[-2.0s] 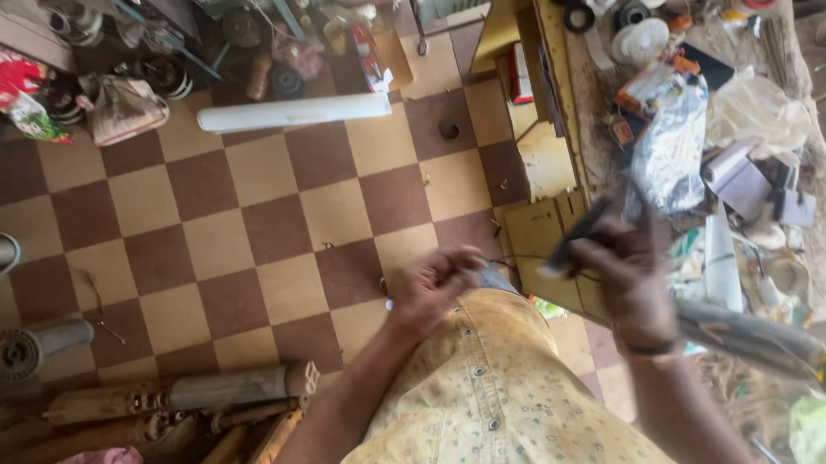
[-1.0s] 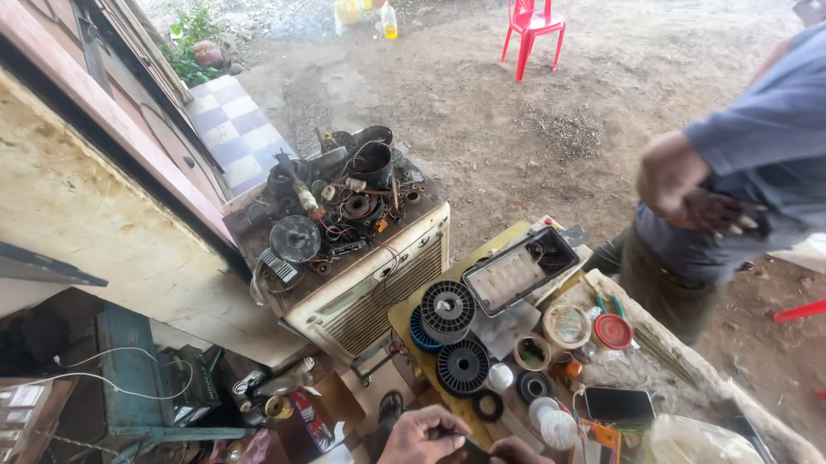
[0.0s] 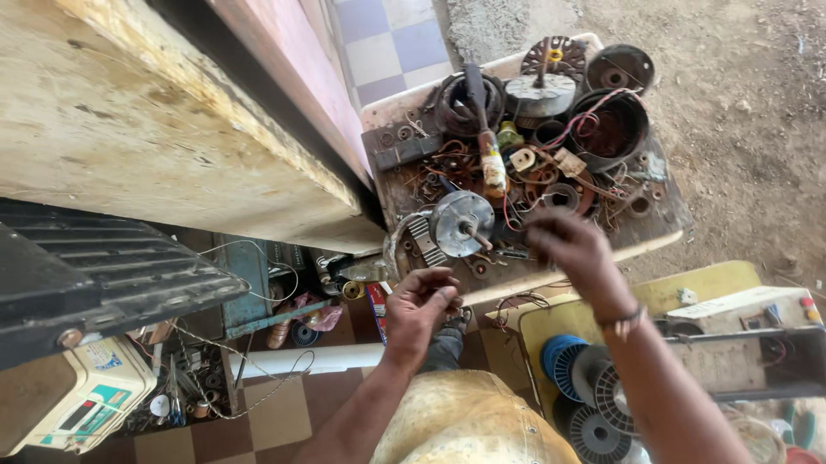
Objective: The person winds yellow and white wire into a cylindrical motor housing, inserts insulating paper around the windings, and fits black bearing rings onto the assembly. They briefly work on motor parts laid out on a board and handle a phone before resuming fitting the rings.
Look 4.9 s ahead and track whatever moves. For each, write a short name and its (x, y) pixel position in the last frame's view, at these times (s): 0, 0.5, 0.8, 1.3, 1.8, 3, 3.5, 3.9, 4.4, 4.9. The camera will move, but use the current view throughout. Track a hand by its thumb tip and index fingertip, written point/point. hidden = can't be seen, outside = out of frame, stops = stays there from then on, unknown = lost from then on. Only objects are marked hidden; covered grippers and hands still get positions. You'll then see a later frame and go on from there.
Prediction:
black rubber tape strip: (514, 237) (470, 88) (469, 96) (462, 100) (458, 105) (454, 112) (447, 108) (458, 124) (448, 116) (450, 118)
left hand: (448, 290)/(447, 276) (376, 304)/(375, 295) (386, 282)/(387, 274) (420, 245)/(423, 238) (436, 174)/(441, 152) (419, 154)/(423, 113) (433, 140)/(458, 108) (437, 125)/(453, 102) (407, 141)/(415, 117) (384, 234)/(393, 217)
right hand: (532, 237)/(526, 225) (481, 89)/(479, 86) (477, 116)/(478, 105) (479, 118)/(477, 114) (475, 126)/(471, 121) (478, 116)/(477, 120) (476, 128)/(462, 123) (471, 134)/(456, 127) (459, 132)/(461, 125) (464, 124)/(472, 125)

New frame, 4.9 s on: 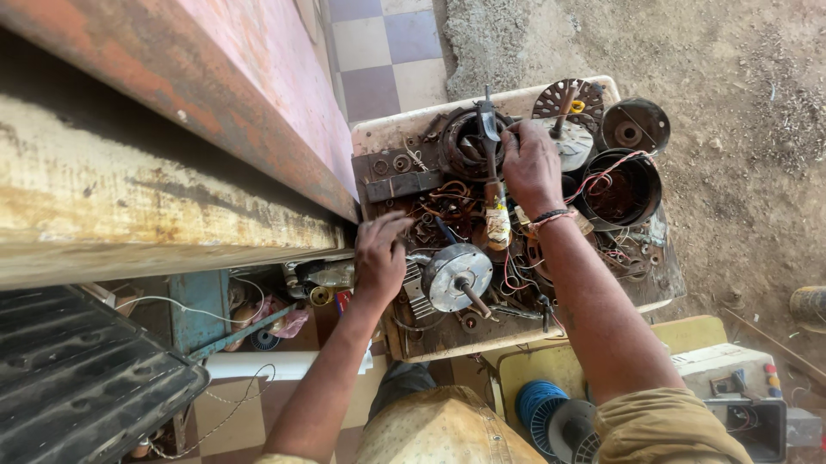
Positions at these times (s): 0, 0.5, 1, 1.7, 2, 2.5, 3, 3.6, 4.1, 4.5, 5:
black rubber tape strip: (488, 124) (495, 114) (502, 82) (487, 123) (488, 121) (490, 123) (492, 111) (506, 301) outside outside outside
left hand: (395, 240)/(407, 223) (353, 313)/(363, 294) (351, 335)/(357, 318) (342, 344)/(349, 326) (341, 350)/(345, 332) (340, 358)/(344, 339) (333, 361)/(336, 344) (461, 366)/(467, 340) outside outside outside
right hand: (504, 134)/(511, 135) (499, 94)/(510, 92) (526, 89)/(524, 96) (500, 137)/(503, 137) (497, 144)/(497, 137) (498, 140)/(503, 137) (497, 102)/(503, 100) (537, 324)/(523, 313) outside outside outside

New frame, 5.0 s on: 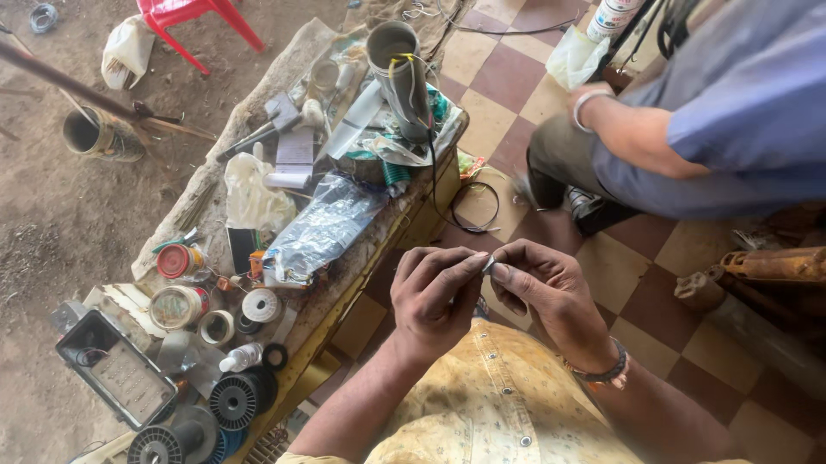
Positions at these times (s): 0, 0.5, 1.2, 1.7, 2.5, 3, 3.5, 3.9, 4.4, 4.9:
black rubber tape strip: (488, 266) (401, 206) (410, 107) (468, 33) (482, 75) outside outside (422, 5) (418, 2) outside
white motor lead wire with yellow sleeves: (405, 67) (405, 67) (405, 67) (405, 67) (405, 67) (401, 44) outside (387, 4) (392, 1) outside
left hand: (478, 266)/(485, 255) (395, 212)/(402, 203) (398, 115)/(381, 98) (478, 36)/(471, 31) (477, 79)/(468, 79) (422, 75)/(405, 64) outside outside outside outside
right hand: (506, 271)/(492, 268) (413, 212)/(411, 203) (438, 114)/(427, 109) (494, 33)/(487, 36) (497, 70)/(487, 63) outside outside outside/(397, 9) outside/(390, 5) outside

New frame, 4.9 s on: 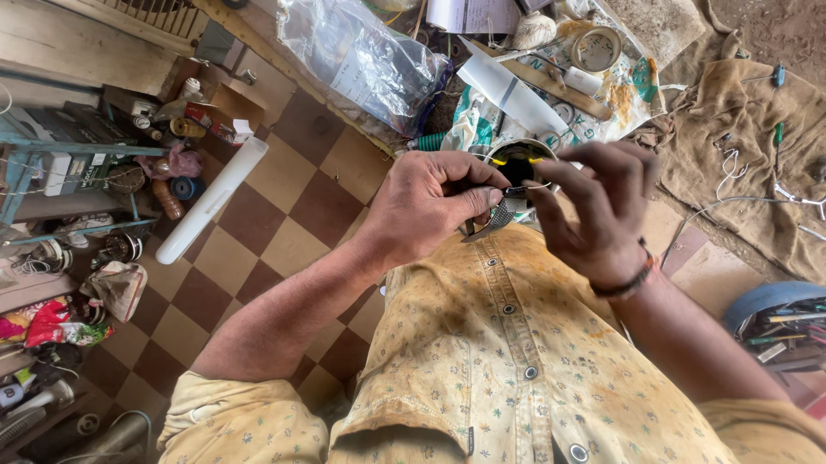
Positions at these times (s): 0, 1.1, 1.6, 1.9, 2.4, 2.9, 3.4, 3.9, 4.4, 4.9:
black rubber tape strip: (496, 219) (495, 212) (497, 216) (500, 235) (535, 167) (548, 149) (554, 171) (533, 239) (554, 138) (556, 155)
white motor lead wire with yellow sleeves: (527, 186) (536, 169) (536, 176) (532, 175) (536, 175) (539, 174) (542, 173) (539, 160) stops
left hand: (497, 193)/(504, 184) (504, 187)/(512, 164) (504, 186)/(511, 175) (506, 182)/(509, 169) (517, 190)/(522, 175) (511, 197)/(522, 183) (503, 189)/(497, 190) (523, 180)/(530, 176) (541, 188)/(535, 182) (527, 169)/(518, 179)
right hand: (536, 182)/(548, 167) (524, 189)/(526, 210) (523, 195)/(524, 218) (519, 219)/(521, 240) (549, 126)/(548, 115) (545, 159)/(541, 148) (549, 184)/(556, 141) (540, 193)/(533, 196) (550, 128)/(544, 123) (571, 149)/(570, 147)

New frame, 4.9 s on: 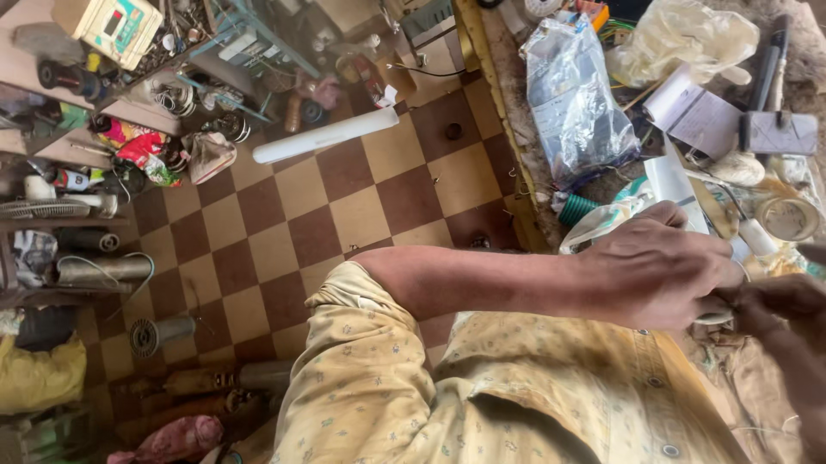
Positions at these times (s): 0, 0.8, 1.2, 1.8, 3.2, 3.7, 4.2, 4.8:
black rubber tape strip: (733, 296) (803, 360) (811, 270) (697, 311) (712, 294) (694, 291) (679, 390) (820, 296)
white motor lead wire with yellow sleeves: (749, 292) (754, 297) (756, 305) (711, 303) hidden (701, 337) (750, 316) (763, 314)
left hand: (706, 292)/(693, 295) (729, 331)/(747, 325) (719, 332)/(760, 322) (674, 312)/(684, 310) (667, 339)/(693, 335) (651, 315)/(652, 317) (718, 345)/(730, 339) (731, 353)/(776, 354)
right hand: (741, 299)/(739, 297) (790, 319)/(806, 307) (772, 287)/(759, 279) (706, 307)/(744, 290) (703, 308)/(684, 291) (683, 329)/(708, 312) (756, 368)/(762, 348) (769, 314)/(750, 308)

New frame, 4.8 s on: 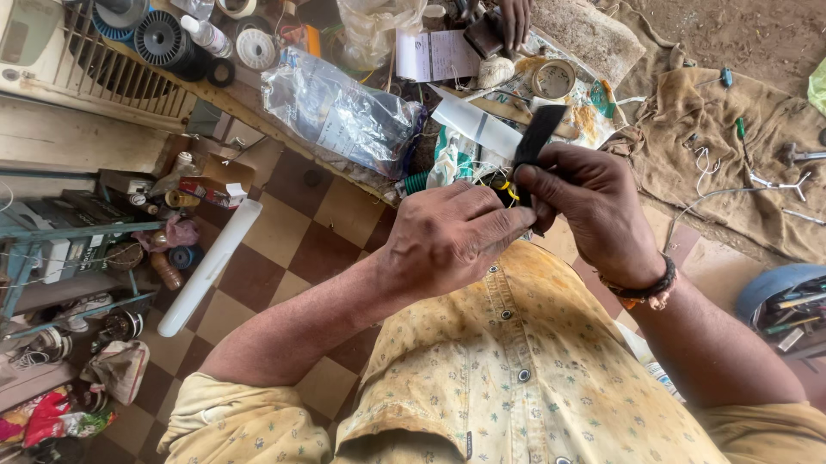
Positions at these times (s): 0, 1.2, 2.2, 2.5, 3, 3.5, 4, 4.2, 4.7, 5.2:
black rubber tape strip: (534, 144) (490, 297) (527, 180) (520, 203) (501, 267) (537, 196) (518, 181) (519, 223) (546, 261) (547, 159)
white motor lead wire with yellow sleeves: (506, 189) (513, 196) (502, 179) (498, 190) (513, 191) (502, 187) (499, 196) (493, 196) (504, 197) (490, 194)
left hand: (516, 229)/(529, 212) (503, 230)/(511, 222) (514, 229)/(515, 220) (489, 238)/(496, 226) (509, 230)/(517, 217) (517, 221)/(511, 209) (497, 229)/(506, 218) (480, 238)/(487, 226) (494, 241)/(504, 228) (502, 230)/(509, 213)
right hand: (531, 175)/(522, 178) (516, 243)/(499, 234) (542, 194)/(539, 148) (525, 242)/(533, 195) (509, 230)/(505, 225) (528, 190)/(520, 181) (526, 229)/(540, 155) (525, 231)/(519, 201) (528, 210)/(538, 203) (527, 191)/(521, 186)

